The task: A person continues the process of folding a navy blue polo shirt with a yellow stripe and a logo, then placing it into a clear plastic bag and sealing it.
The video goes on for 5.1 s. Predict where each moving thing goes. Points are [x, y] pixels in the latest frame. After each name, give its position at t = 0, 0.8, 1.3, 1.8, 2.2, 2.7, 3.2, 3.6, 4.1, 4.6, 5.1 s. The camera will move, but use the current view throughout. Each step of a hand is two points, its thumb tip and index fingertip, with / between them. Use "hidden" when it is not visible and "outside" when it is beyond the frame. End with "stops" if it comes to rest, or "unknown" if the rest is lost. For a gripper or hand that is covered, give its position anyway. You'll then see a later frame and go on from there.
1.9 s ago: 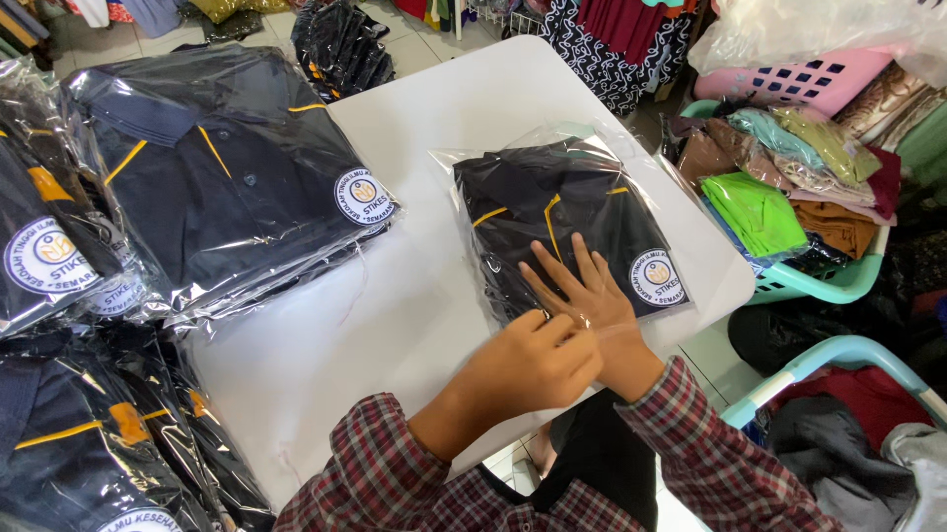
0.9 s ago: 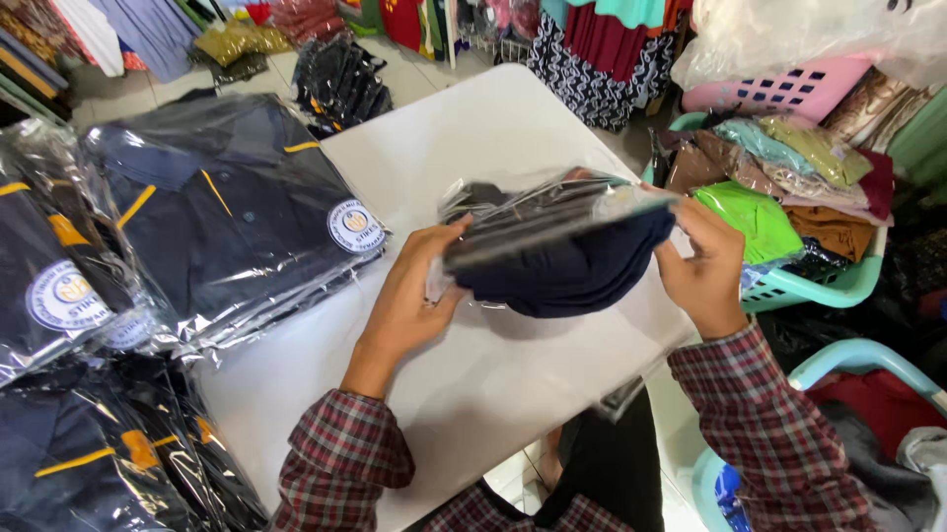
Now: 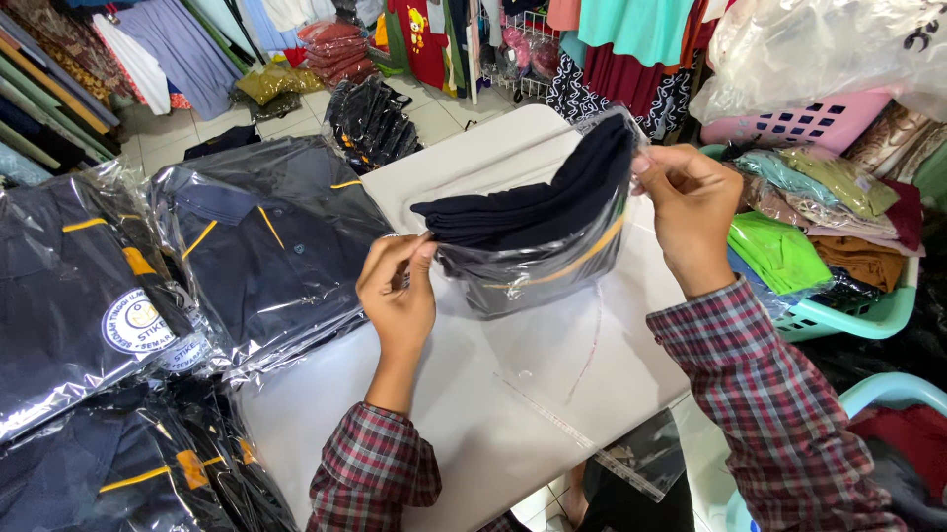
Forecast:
navy polo shirt in clear plastic bag: [530, 222] [508, 244] [504, 245] [544, 383] [546, 389] [549, 390] [545, 396] [547, 386] [548, 382] stops
left hand: [431, 248]/[429, 246] [389, 226]/[383, 209] [401, 233]/[384, 221] [449, 294]/[429, 290] [460, 306]/[450, 325] [593, 295]/[568, 284] [583, 270]/[570, 270] [587, 256]/[591, 261] [592, 256]/[596, 257] [592, 256]/[590, 258] [593, 259]/[588, 257]
right hand: [632, 162]/[641, 155] [636, 142]/[621, 126] [568, 195]/[582, 162] [611, 276]/[599, 281] [594, 276]/[590, 275] [601, 273]/[595, 274] [602, 266]/[592, 273] stops

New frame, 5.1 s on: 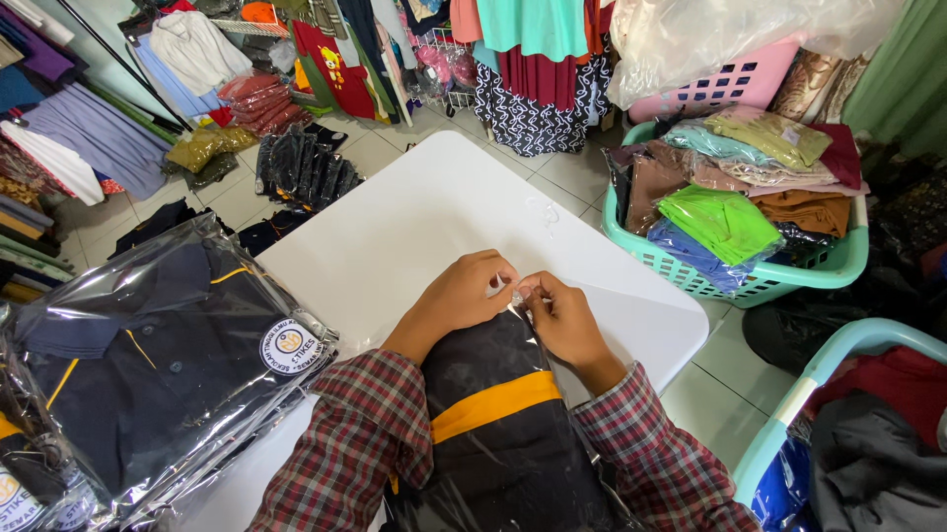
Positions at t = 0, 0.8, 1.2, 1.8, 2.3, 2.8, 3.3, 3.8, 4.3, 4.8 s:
left hand: [513, 294]/[509, 292] [514, 297]/[503, 298] [473, 270]/[470, 266] [425, 288]/[422, 294] [395, 318]/[388, 314] [344, 275]/[346, 281] [333, 357]/[329, 384] [352, 465]/[355, 444] [384, 383]/[371, 387] [466, 365]/[451, 345]

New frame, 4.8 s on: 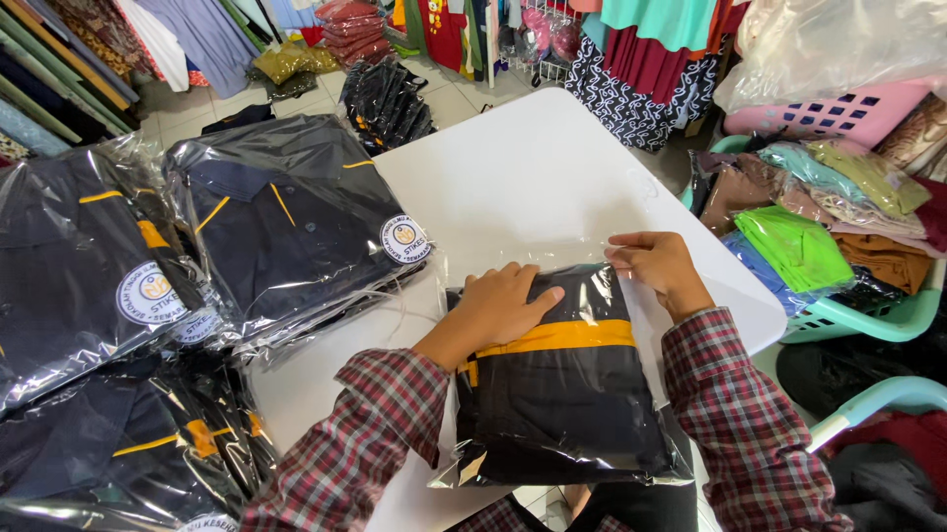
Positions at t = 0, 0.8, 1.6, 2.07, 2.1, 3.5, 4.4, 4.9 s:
left hand: [562, 291]/[538, 277] [474, 284]/[475, 294] [470, 284]/[471, 297] [469, 285]/[469, 304] [469, 285]/[469, 303] [446, 278]/[448, 278] [436, 279]/[443, 285] [447, 270]/[447, 279]
right hand: [614, 263]/[612, 249] [618, 251]/[616, 250] [625, 252]/[627, 253] [613, 268]/[619, 274] [613, 268]/[619, 274] [635, 265]/[629, 265] [648, 229]/[622, 258] [619, 243]/[626, 253]

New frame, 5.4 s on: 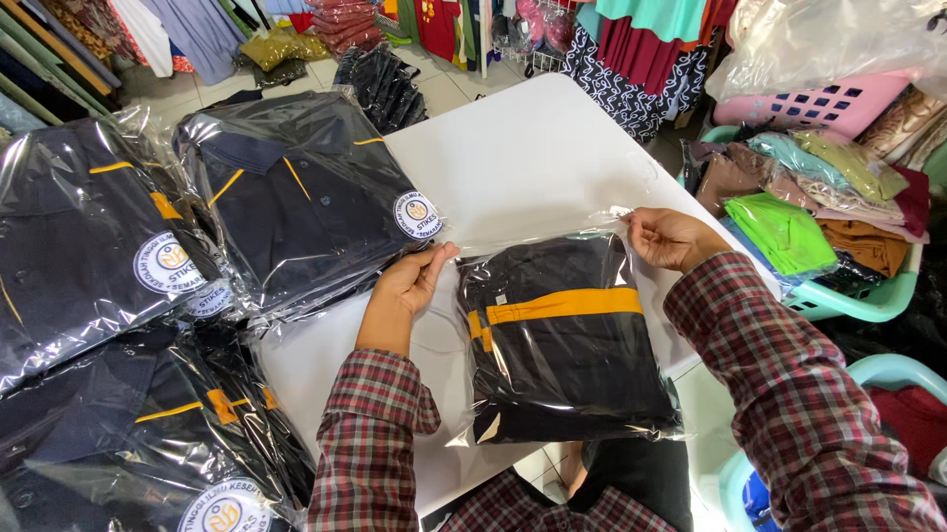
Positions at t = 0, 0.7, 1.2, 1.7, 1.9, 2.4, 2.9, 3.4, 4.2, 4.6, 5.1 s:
navy polo shirt in clear plastic bag: [562, 335] [556, 346] [554, 343] [560, 340] [553, 337] [544, 338] [555, 345] [566, 284] [441, 384] [431, 383] [400, 369]
left hand: [443, 250]/[444, 251] [430, 270]/[426, 271] [439, 289]/[422, 292] [526, 294]/[500, 258] [530, 304]/[499, 262] [533, 309]/[503, 263] [513, 343]/[465, 334] [518, 345]/[476, 332] [375, 528]/[372, 445] [449, 433]/[414, 394] [419, 391]/[377, 356]
right hand: [625, 222]/[620, 223] [602, 241]/[594, 213] [614, 263]/[599, 260] [554, 301]/[548, 252] [545, 308]/[539, 264] [548, 309]/[538, 263] [604, 314]/[627, 300] [627, 292]/[672, 274] [574, 380]/[516, 376] [473, 417]/[447, 355] [422, 394]/[388, 350]

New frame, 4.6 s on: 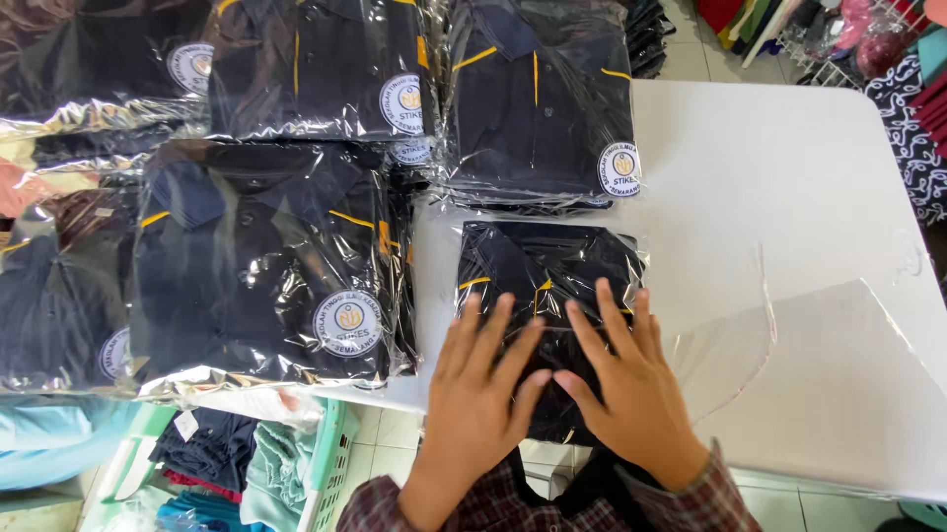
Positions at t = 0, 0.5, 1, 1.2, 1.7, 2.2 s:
navy polo shirt in clear plastic bag: [547, 328] [522, 300] stops
left hand: [542, 379]/[532, 327] [529, 328]/[511, 278] [524, 315]/[507, 274] [520, 297]/[504, 250] [520, 299]/[510, 251] [521, 302]/[511, 256]
right hand: [563, 380]/[573, 314] [526, 333]/[520, 279] [522, 320]/[522, 271] [530, 306]/[529, 255] [531, 301]/[529, 253] [536, 299]/[529, 257]

